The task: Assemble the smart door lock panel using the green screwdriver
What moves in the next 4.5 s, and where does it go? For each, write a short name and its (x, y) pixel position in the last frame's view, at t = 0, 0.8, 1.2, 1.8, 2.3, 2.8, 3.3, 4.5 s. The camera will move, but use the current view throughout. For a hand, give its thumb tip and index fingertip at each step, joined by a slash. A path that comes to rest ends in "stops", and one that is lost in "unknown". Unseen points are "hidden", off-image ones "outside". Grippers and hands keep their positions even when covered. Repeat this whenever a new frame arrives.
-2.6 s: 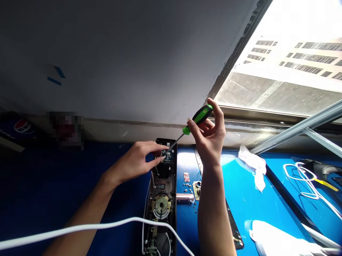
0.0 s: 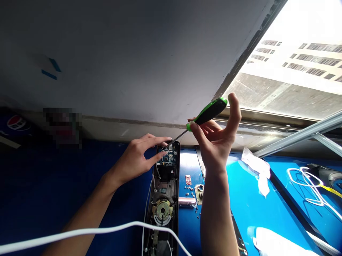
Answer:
green and black screwdriver: (204, 116) (169, 122) (169, 123) (172, 129) (173, 130) (174, 134) (169, 133) (204, 139)
left hand: (166, 153)/(171, 139) (162, 155)/(166, 144) stops
right hand: (194, 125)/(233, 93) (167, 134)/(176, 104) (170, 133)/(175, 103) (178, 133)/(175, 112) (180, 133)/(175, 111) (173, 135)/(173, 118) (175, 136)/(170, 113) (193, 146)/(212, 120)

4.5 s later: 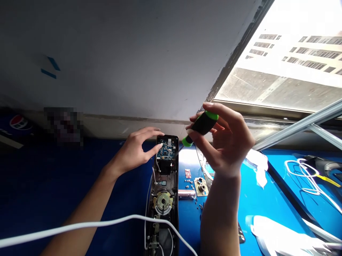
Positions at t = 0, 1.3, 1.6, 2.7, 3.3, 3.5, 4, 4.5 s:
green and black screwdriver: (199, 129) (200, 147) (219, 138) (216, 132) (218, 132) (217, 132) (213, 130) (211, 131)
left hand: (162, 146)/(166, 137) (177, 166)/(185, 162) (178, 179)/(183, 167) (178, 169)/(177, 170) (176, 170)/(177, 172) (178, 170)/(177, 172) (179, 173)/(180, 168) (171, 164)/(172, 146)
right hand: (189, 136)/(205, 109) (195, 148)/(199, 136) (215, 135)/(231, 118) (213, 129)/(229, 110) (216, 128)/(233, 109) (215, 129)/(230, 105) (204, 137)/(229, 97) (198, 140)/(221, 113)

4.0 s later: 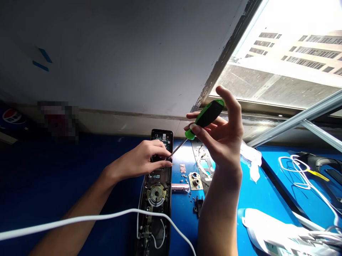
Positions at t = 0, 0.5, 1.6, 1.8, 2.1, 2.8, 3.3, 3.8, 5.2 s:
green and black screwdriver: (202, 122) (198, 121) (179, 132) (178, 131) (182, 130) (183, 129) (184, 131) (185, 129) (186, 153)
left hand: (171, 166)/(173, 161) (165, 157)/(166, 140) (166, 159)/(168, 144) (166, 159)/(168, 144) (166, 159)/(168, 144) (166, 159)/(168, 144) (167, 158)/(168, 144) (167, 159)/(168, 145) (172, 163)/(178, 155)
right hand: (193, 129)/(217, 88) (187, 131)/(207, 102) (178, 133)/(175, 116) (186, 129)/(178, 113) (193, 128)/(185, 113) (193, 128)/(187, 111) (187, 134)/(186, 115) (186, 132)/(186, 110) (182, 154)/(182, 144)

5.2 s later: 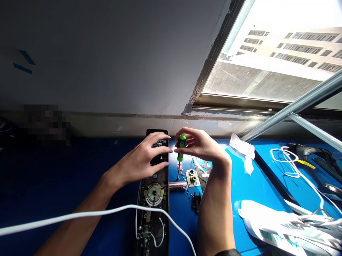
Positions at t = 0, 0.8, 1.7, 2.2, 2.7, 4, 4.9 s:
green and black screwdriver: (181, 151) (185, 147) (198, 126) (179, 124) (178, 109) (176, 112) (178, 117)
left hand: (168, 162)/(174, 153) (167, 161)/(173, 153) (165, 159)/(164, 160) (163, 160)/(157, 165) (162, 147)/(162, 134) (164, 149)/(164, 137) (164, 149)/(164, 137)
right hand: (177, 153)/(177, 142) (180, 148)/(181, 138) (196, 120)/(206, 107) (171, 131)/(182, 99) (176, 121)/(181, 84) (185, 114)/(178, 92) (178, 117)/(177, 101)

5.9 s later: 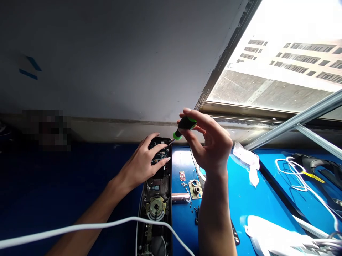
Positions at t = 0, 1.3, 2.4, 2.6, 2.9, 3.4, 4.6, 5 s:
green and black screwdriver: (183, 127) (192, 158) (191, 156) (192, 157) (192, 155) (187, 154) (196, 130) (192, 132)
left hand: (167, 157)/(167, 146) (176, 176)/(180, 171) (176, 176)/(181, 172) (176, 176)/(180, 172) (175, 175)/(180, 171) (173, 173)/(178, 168) (161, 165)/(154, 168) (160, 166)/(154, 169)
right hand: (186, 131)/(184, 110) (188, 161)/(187, 148) (187, 159)/(187, 146) (188, 159)/(188, 146) (189, 157)/(188, 143) (183, 158)/(185, 142) (191, 129)/(210, 111) (189, 134)/(201, 108)

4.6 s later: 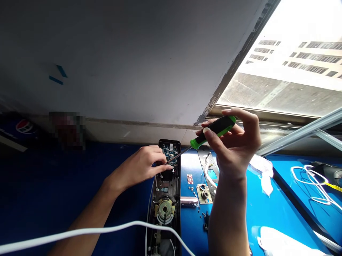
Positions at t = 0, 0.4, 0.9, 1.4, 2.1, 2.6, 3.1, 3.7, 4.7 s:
green and black screwdriver: (209, 134) (206, 135) (197, 131) (174, 138) (164, 145) (168, 143) (169, 146) (169, 144) (161, 151)
left hand: (171, 167)/(164, 169) (169, 168)/(164, 170) (168, 168)/(161, 170) (157, 167)/(157, 159) (158, 164)/(160, 157) (158, 164)/(160, 157) (159, 164)/(159, 159) (160, 163)/(161, 158) (160, 163)/(163, 156)
right hand: (204, 133)/(225, 115) (203, 137)/(216, 112) (187, 143)/(211, 106) (171, 147)/(176, 118) (168, 150)/(161, 129) (175, 145)/(165, 125) (173, 145)/(164, 129) (173, 147)/(163, 128) (162, 156)/(148, 140)

